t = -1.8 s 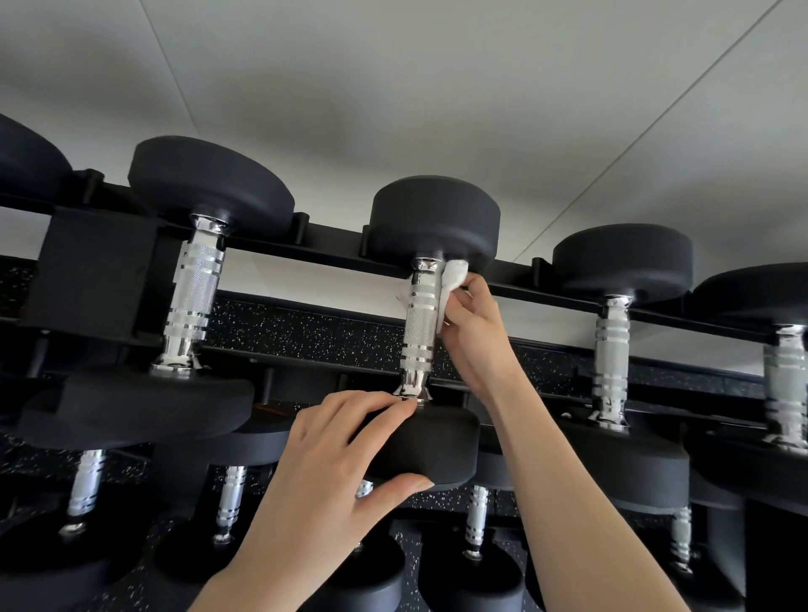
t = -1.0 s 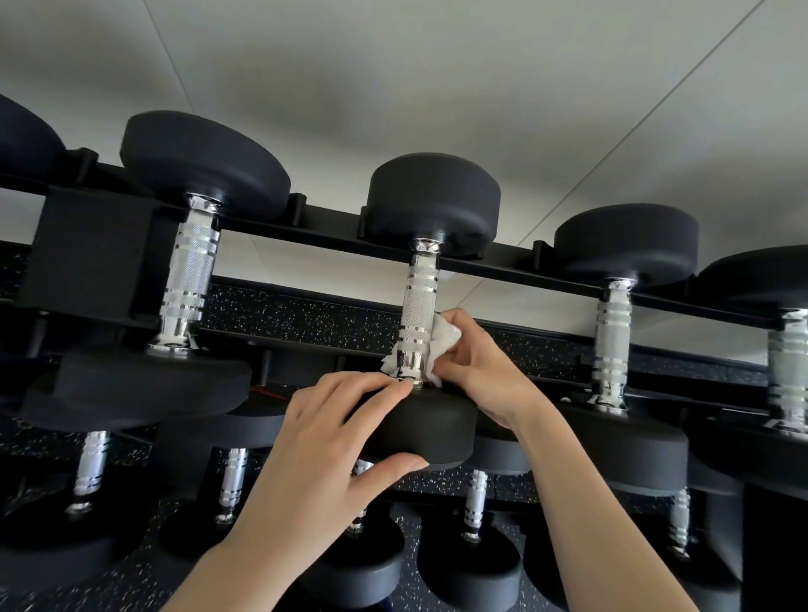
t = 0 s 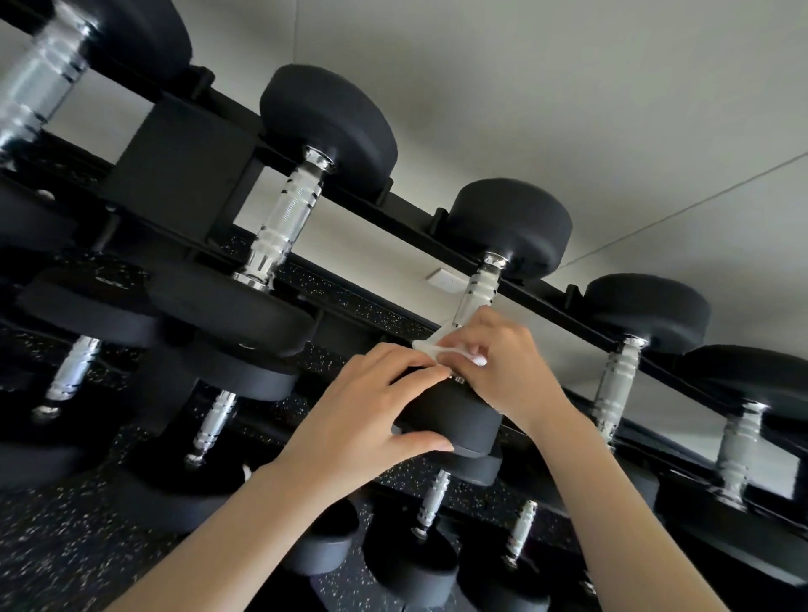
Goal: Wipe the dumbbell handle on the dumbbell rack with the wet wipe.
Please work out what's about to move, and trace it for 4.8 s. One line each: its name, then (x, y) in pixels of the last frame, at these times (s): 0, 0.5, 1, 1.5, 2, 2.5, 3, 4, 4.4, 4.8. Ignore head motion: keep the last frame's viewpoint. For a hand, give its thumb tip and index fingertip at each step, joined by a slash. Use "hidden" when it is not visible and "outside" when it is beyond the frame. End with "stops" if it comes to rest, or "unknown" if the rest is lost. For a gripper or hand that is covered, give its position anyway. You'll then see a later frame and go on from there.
white wet wipe: (437, 350) (436, 346) (453, 297) (471, 258) (530, 295) (706, 402) (649, 358) (629, 356) (606, 423) (610, 432)
left hand: (451, 439)/(447, 370) (433, 437)/(428, 365) (430, 434)/(429, 364) (434, 435)/(428, 364) (445, 434)/(432, 368) (635, 486)/(598, 425) (655, 501)/(613, 447) (645, 503)/(604, 437) (658, 503)/(604, 444) (645, 512)/(606, 445)
right hand: (440, 354)/(434, 344) (426, 338)/(430, 336) (455, 288)/(456, 285) (478, 257)/(479, 254) (537, 297)/(543, 306) (712, 413)/(719, 417) (659, 369)/(659, 364) (639, 364)/(640, 362) (610, 428)/(617, 428) (612, 440)/(619, 439)

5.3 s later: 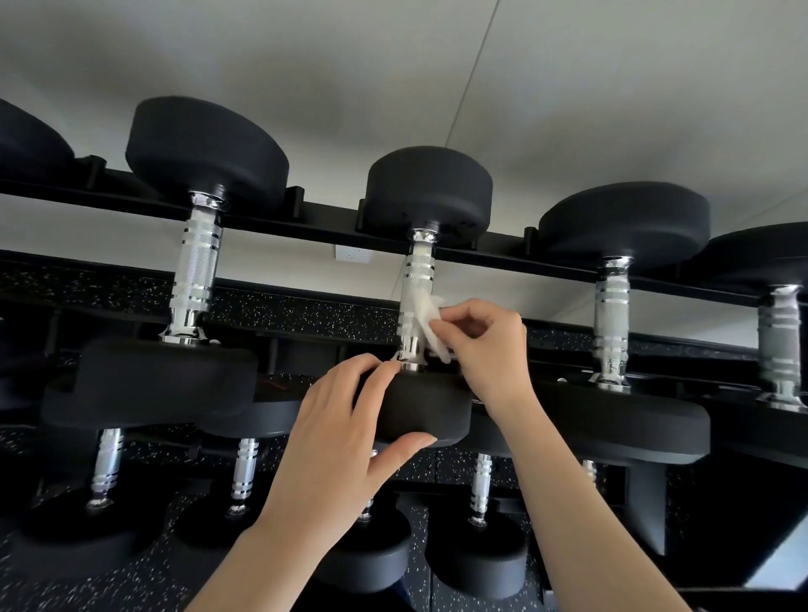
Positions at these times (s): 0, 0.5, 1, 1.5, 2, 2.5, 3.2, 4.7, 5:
white wet wipe: (427, 317) (438, 252) (444, 256) (441, 288) (435, 327) (415, 342) (384, 345) (400, 249) (416, 251)
left hand: (428, 425)/(395, 363) (425, 427)/(396, 364) (428, 422)/(397, 365) (427, 427)/(398, 363) (427, 426)/(397, 363) (423, 434)/(397, 363) (401, 442)/(383, 360) (393, 442)/(377, 365) (395, 440)/(377, 367)
right hand: (434, 323)/(435, 320) (443, 262)/(439, 247) (431, 272)/(432, 245) (425, 304)/(426, 268) (426, 352)/(422, 311) (420, 358)/(422, 347) (374, 347)/(380, 339) (399, 240)/(410, 232) (420, 243)/(439, 240)

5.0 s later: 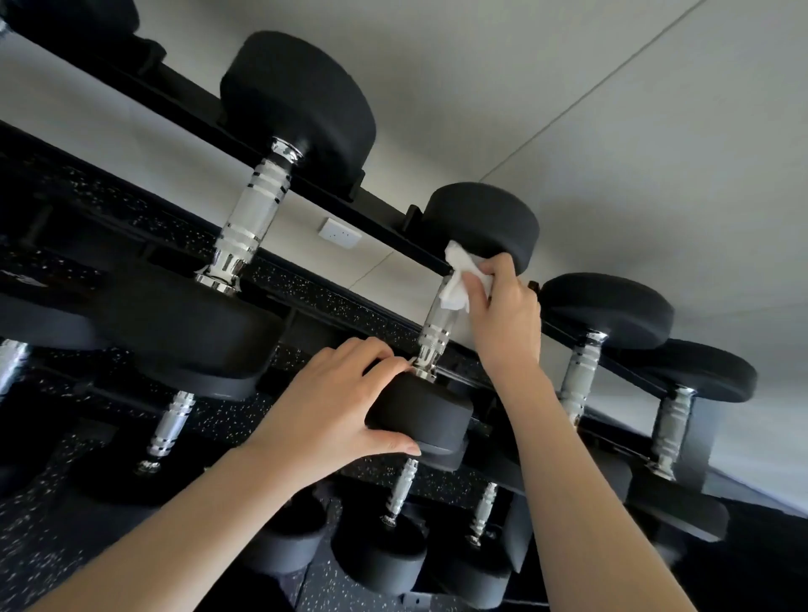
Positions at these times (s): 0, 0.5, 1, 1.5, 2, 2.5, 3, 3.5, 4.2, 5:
white wet wipe: (461, 275) (607, 362) (597, 353) (594, 349) (591, 350) (584, 366) (569, 421) (578, 422) (596, 353) (596, 351)
left hand: (420, 442)/(404, 369) (551, 456)/(518, 390) (620, 479)/(568, 426) (619, 477)/(566, 429) stops
right hand: (470, 270)/(483, 272) (619, 365)/(624, 365) (607, 354)/(611, 343) (603, 353)/(608, 340) (594, 358)/(596, 344) (592, 368)/(593, 365) (572, 427)/(577, 425) (581, 430)/(589, 432) (597, 360)/(600, 352) (586, 359)/(593, 343)

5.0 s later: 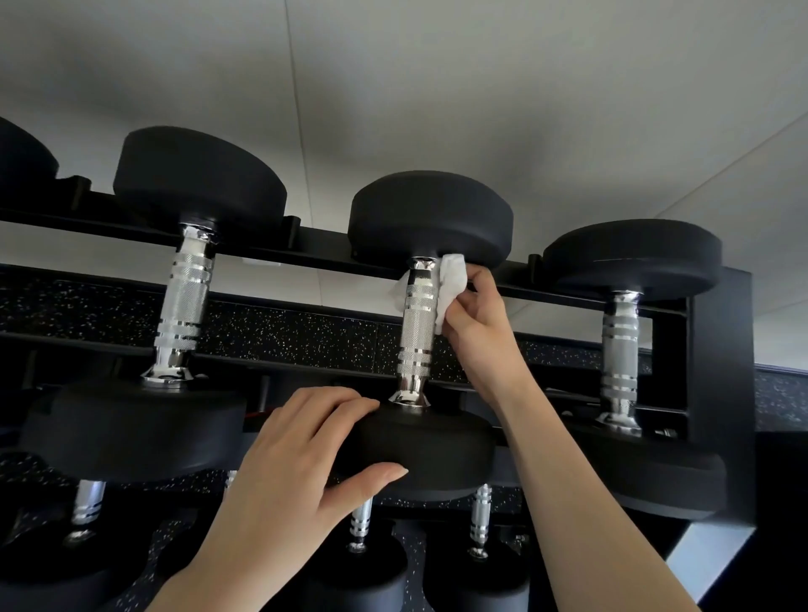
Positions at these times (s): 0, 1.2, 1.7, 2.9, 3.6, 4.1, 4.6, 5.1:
white wet wipe: (448, 284) (424, 370) (388, 375) (397, 288) (481, 315) (707, 369) (635, 313) (622, 311)
left hand: (400, 455)/(380, 407) (398, 454)/(375, 405) (391, 465)/(374, 405) (382, 461)/(370, 407) (414, 465)/(399, 408) (696, 507)/(632, 442) (708, 482)/(634, 429) (699, 487)/(615, 420)
right hand: (439, 298)/(437, 275) (422, 397)/(432, 375) (388, 397)/(391, 384) (389, 271)/(396, 256) (487, 308)/(498, 308) (730, 368)/(732, 360) (653, 311)/(651, 298) (645, 318)/(637, 302)

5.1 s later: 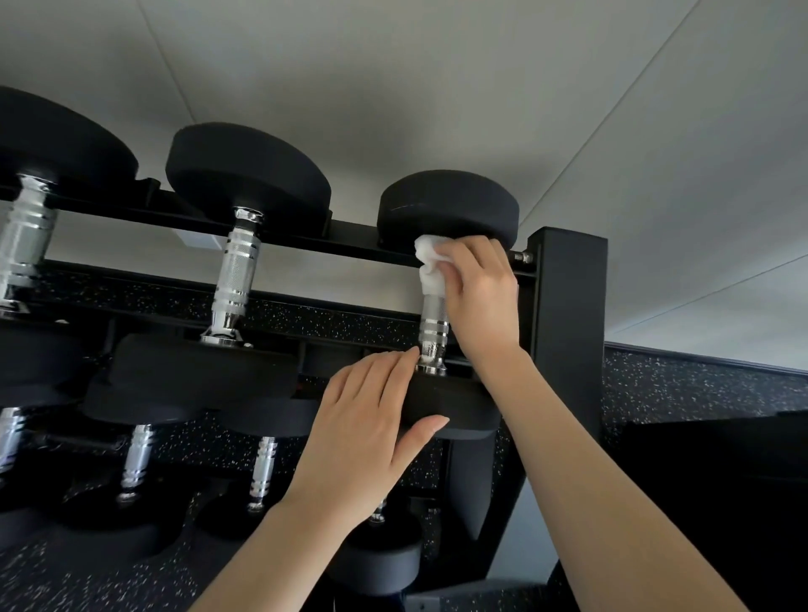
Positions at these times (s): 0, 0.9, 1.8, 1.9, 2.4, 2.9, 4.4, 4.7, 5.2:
white wet wipe: (432, 261) (432, 352) (449, 291) (450, 273) (456, 267) (460, 266) (441, 341) (420, 340) (414, 341)
left hand: (441, 404)/(408, 356) (438, 401)/(409, 355) (440, 403)/(413, 355) (438, 404)/(413, 355) (439, 403)/(414, 355) (441, 403)/(415, 354) (440, 404)/(417, 361) (429, 419)/(406, 365) (423, 418)/(404, 367)
right hand: (455, 268)/(442, 252) (436, 359)/(441, 354) (455, 291)/(458, 284) (458, 274)/(459, 267) (458, 275)/(459, 263) (451, 282)/(439, 267) (437, 360)/(455, 341) (422, 361)/(420, 345) (405, 351)/(404, 335)

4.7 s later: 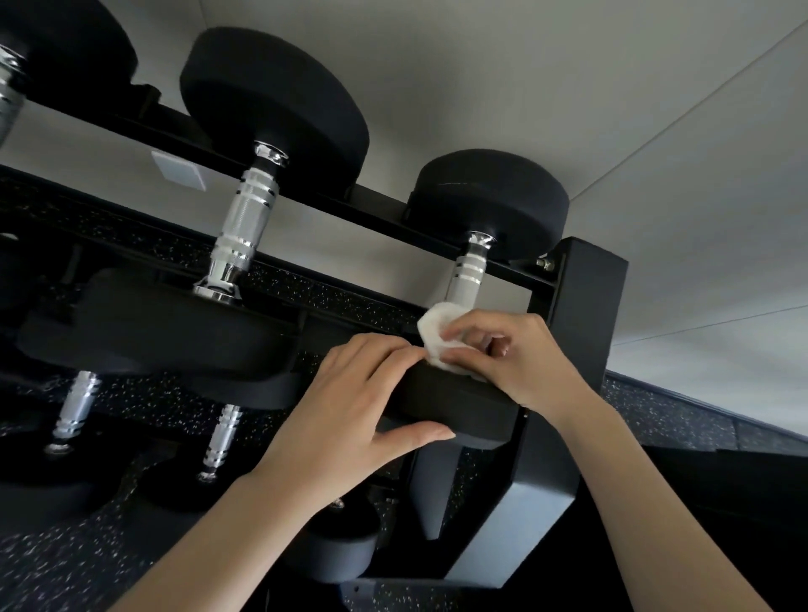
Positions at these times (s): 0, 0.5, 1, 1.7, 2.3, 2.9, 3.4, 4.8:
white wet wipe: (442, 333) (430, 332) (435, 318) (456, 251) (519, 335) (532, 530) (402, 544) (353, 437)
left hand: (453, 424)/(425, 358) (448, 422)/(423, 360) (443, 418)/(418, 358) (443, 419)/(416, 357) (437, 435)/(417, 343) (388, 561)/(354, 465) (334, 604)/(319, 530) (329, 570)/(322, 510)
right hand: (441, 356)/(441, 339) (420, 342)/(419, 324) (427, 308)/(429, 296) (459, 249)/(467, 247) (529, 332)/(525, 338) (544, 527)/(540, 536) (409, 545)/(407, 542) (362, 440)/(359, 438)

